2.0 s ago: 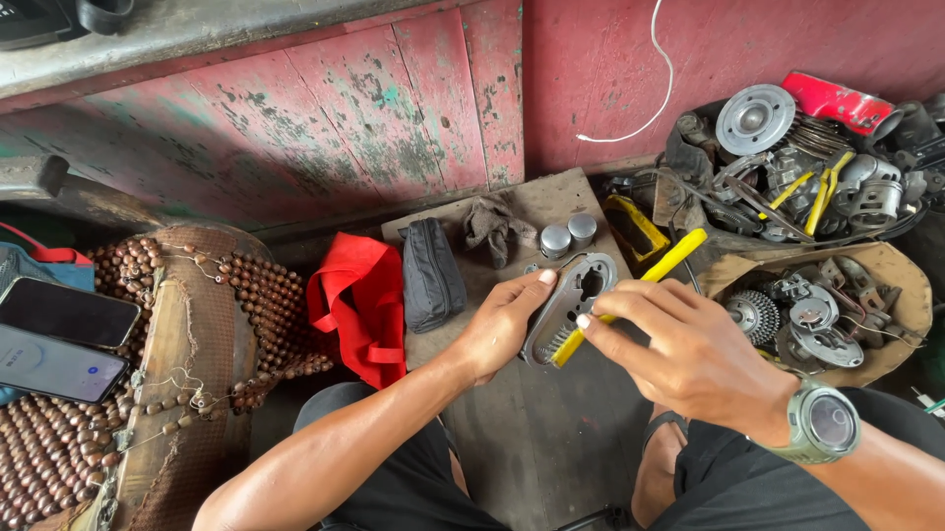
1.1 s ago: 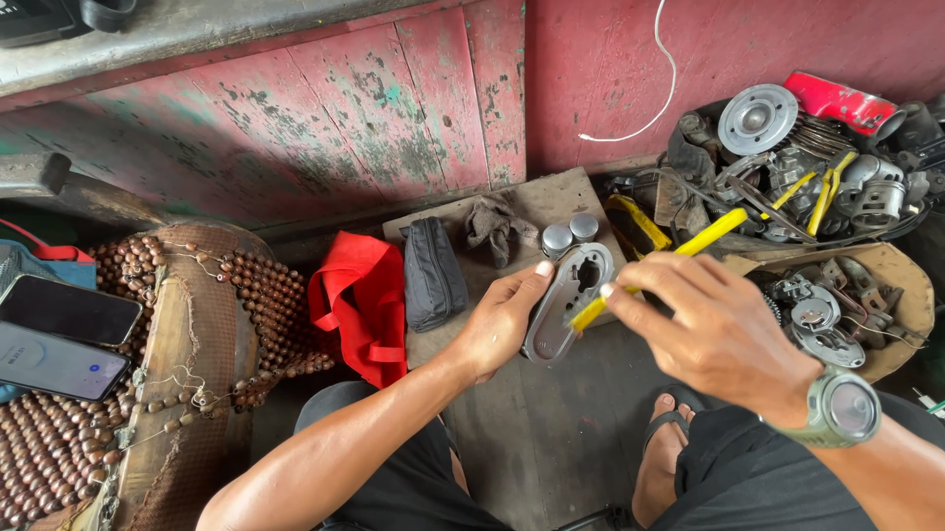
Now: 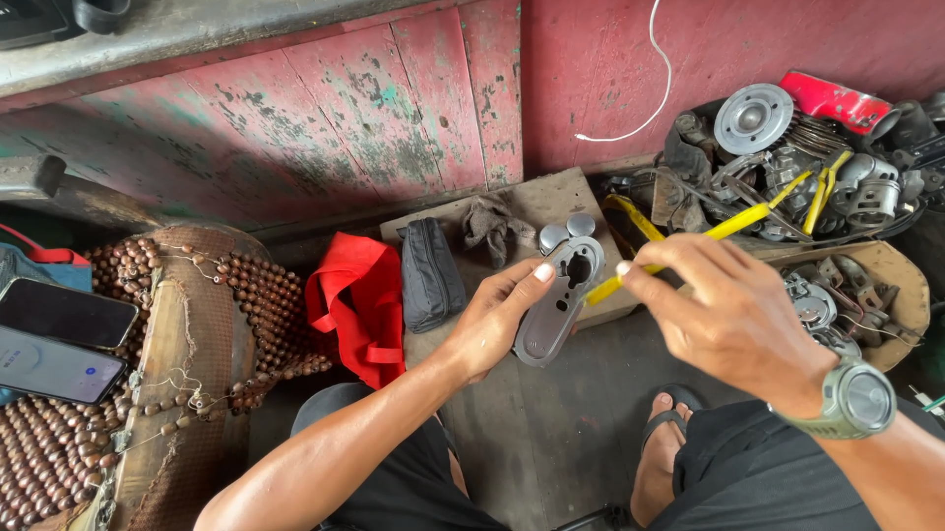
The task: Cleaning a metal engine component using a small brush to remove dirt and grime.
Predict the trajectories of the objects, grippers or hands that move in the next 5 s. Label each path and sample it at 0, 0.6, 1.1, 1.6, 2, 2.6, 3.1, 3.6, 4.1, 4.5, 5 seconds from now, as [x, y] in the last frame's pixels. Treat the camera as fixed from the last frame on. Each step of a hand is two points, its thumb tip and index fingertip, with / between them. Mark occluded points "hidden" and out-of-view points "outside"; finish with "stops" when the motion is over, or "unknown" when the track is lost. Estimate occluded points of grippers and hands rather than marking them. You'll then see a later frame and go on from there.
small yellow wire brush: [676, 255] [672, 262] [676, 262] [672, 265] [682, 255] [672, 254] [656, 267] [648, 268] [660, 258] [656, 265] [632, 296]
left hand: [548, 267]/[578, 282] [549, 264]/[576, 292] [545, 265]/[576, 287] [545, 264]/[570, 288] [546, 266]/[573, 280] [543, 267]/[578, 280] [550, 275]/[568, 308] [551, 273]/[576, 302] [548, 272]/[568, 304] [549, 271]/[566, 304] [547, 269]/[570, 294]
right hand: [658, 275]/[632, 280] [649, 282]/[628, 284] [653, 279]/[629, 280] [650, 283]/[626, 283] [659, 269]/[633, 270] [665, 276]/[629, 281] [660, 299]/[615, 297] [649, 303]/[610, 299] [644, 282]/[619, 289] [641, 289]/[614, 296] [605, 327]/[590, 321]

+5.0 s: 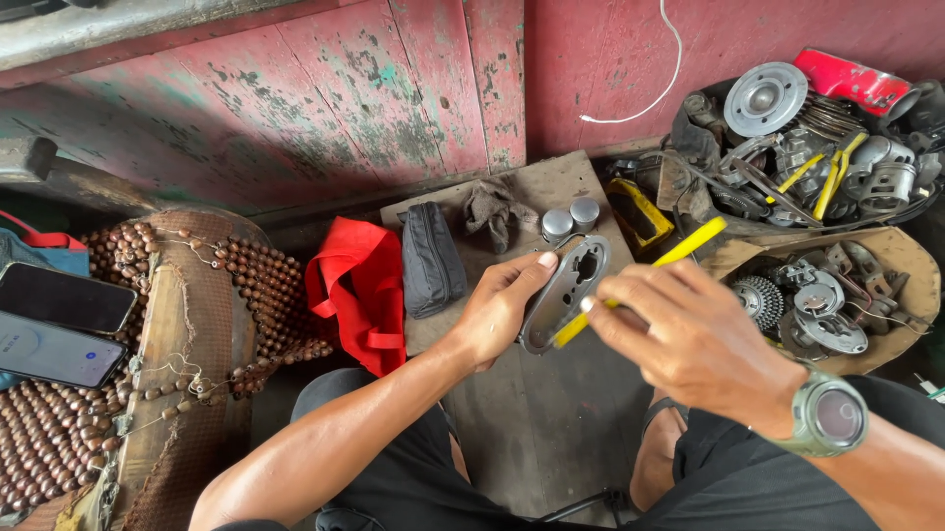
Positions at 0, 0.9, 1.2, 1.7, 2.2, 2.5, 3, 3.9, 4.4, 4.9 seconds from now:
small yellow wire brush: [638, 283] [643, 285] [632, 304] [656, 273] [657, 277] [673, 262] [652, 284] [635, 308] [633, 305] [653, 281]
left hand: [550, 255]/[574, 281] [558, 261]/[579, 290] [553, 259]/[572, 288] [557, 264]/[585, 280] [555, 261]/[581, 285] [554, 262]/[584, 282] [557, 261]/[581, 289] [558, 261]/[565, 297] [556, 260]/[563, 298] [553, 255]/[569, 290]
right hand: [609, 315]/[594, 309] [617, 305]/[594, 304] [616, 328]/[584, 321] [624, 288]/[606, 289] [622, 291]/[607, 287] [642, 270]/[619, 275] [635, 297]/[601, 293] [625, 334]/[586, 329] [617, 337]/[584, 329] [639, 306]/[604, 306]

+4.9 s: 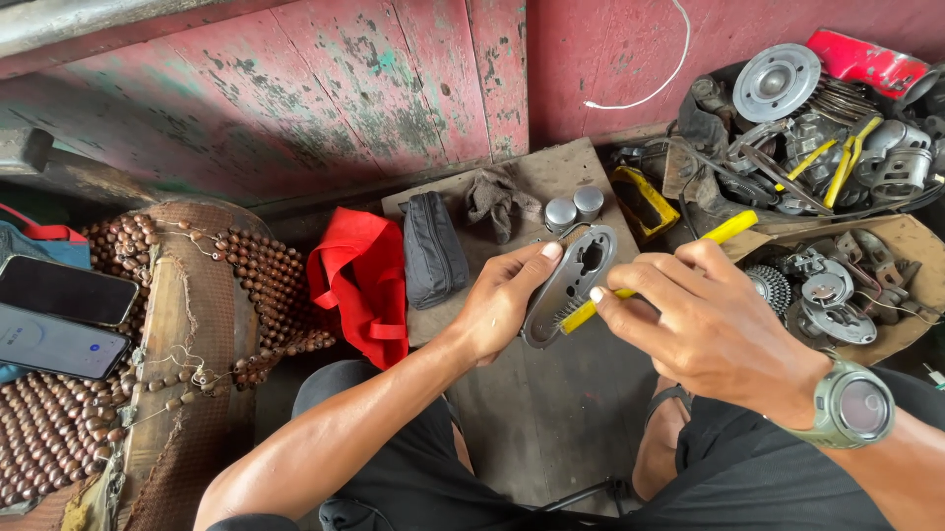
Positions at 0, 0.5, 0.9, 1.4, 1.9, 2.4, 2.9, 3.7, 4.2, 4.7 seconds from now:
small yellow wire brush: [657, 273] [640, 297] [633, 304] [634, 300] [634, 299] [635, 293] [632, 291] [629, 296] [637, 287] [635, 285]
left hand: [554, 246]/[570, 282] [553, 243]/[570, 275] [552, 242]/[561, 281] [550, 241]/[571, 266] [548, 242]/[574, 261] stops
right hand: [643, 299]/[606, 299] [611, 322]/[587, 318] [604, 322]/[587, 321] [609, 323]/[588, 322] [613, 322]/[589, 320] [633, 313]/[591, 318] [636, 307]/[590, 312] [633, 310]/[586, 318] [647, 305]/[597, 314] [643, 305]/[594, 312]

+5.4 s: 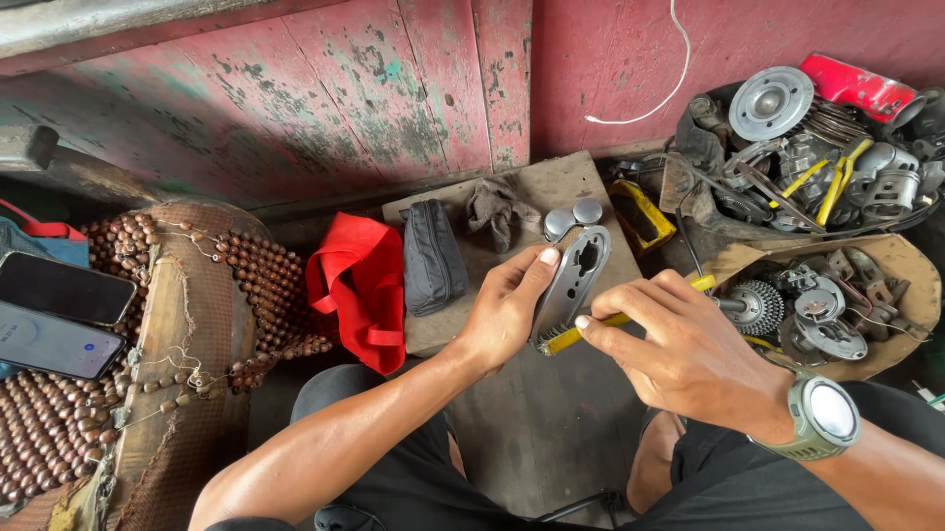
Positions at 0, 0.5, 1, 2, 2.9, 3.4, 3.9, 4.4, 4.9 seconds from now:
small yellow wire brush: [628, 314] [629, 313] [630, 311] [627, 309] [628, 303] [625, 313] [667, 275] [639, 311] [622, 324]
right hand: [621, 323]/[590, 330] [620, 325]/[590, 331] [623, 321]/[591, 330] [628, 323]/[591, 332] [633, 323]/[590, 330] [622, 325]/[589, 332] [636, 282]/[631, 274] [601, 321]/[604, 317] [588, 338]/[590, 338]

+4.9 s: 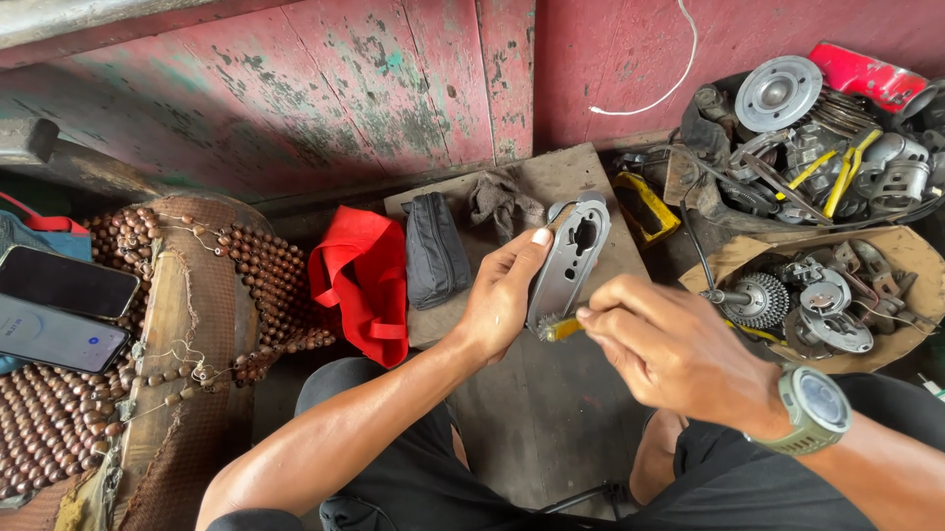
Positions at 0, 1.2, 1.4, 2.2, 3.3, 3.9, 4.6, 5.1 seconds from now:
oval grey metal engine cover: [569, 270] [579, 284] [574, 276] [559, 253] [550, 246] [555, 247] stops
small yellow wire brush: [628, 316] [644, 309] [649, 309] [649, 308] [643, 313] [643, 314] [636, 307] [644, 309]
left hand: [543, 232]/[575, 254] [568, 244]/[581, 283] [559, 235]/[567, 276] [530, 222]/[558, 205] [517, 222]/[540, 191] [518, 225]/[542, 192] [517, 223]/[538, 199] [521, 222]/[548, 195]
right hand: [593, 329]/[596, 330] [611, 317]/[599, 319] [614, 323]/[599, 317] [609, 317]/[607, 318] [600, 321]/[602, 323] [603, 321]/[602, 325] [602, 323]/[593, 313] [607, 326]/[618, 330]

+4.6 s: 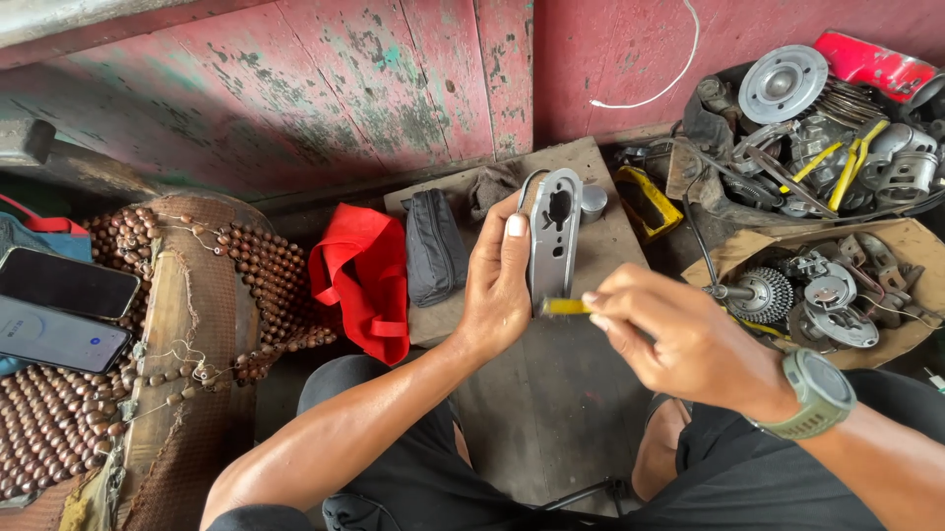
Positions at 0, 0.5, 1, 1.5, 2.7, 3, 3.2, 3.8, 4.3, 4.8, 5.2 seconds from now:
oval grey metal engine cover: [554, 243] [559, 244] [558, 246] [562, 250] [563, 248] [566, 253] [569, 258] [578, 269] stops
small yellow wire brush: [635, 307] [643, 308] [656, 297] [652, 310] [641, 301] [669, 287] [655, 305] [667, 286] [652, 316] [702, 286] [664, 303]
left hand: [514, 222]/[536, 197] [518, 220]/[546, 192] [515, 218]/[546, 183] [521, 222]/[553, 189] [529, 216]/[563, 202] [532, 219]/[570, 213] [539, 221]/[578, 223] [551, 232]/[580, 243] [548, 226]/[577, 238] [555, 231]/[588, 231] [549, 226]/[580, 236]
right hand: [600, 323]/[591, 313] [605, 325]/[617, 330] [614, 302]/[626, 330] [611, 316]/[616, 341] [612, 318]/[614, 318] [628, 302]/[633, 302] [609, 320]/[610, 324] [620, 294]/[628, 305] [604, 329]/[612, 338] [657, 299]/[661, 303] [623, 315]/[627, 328]

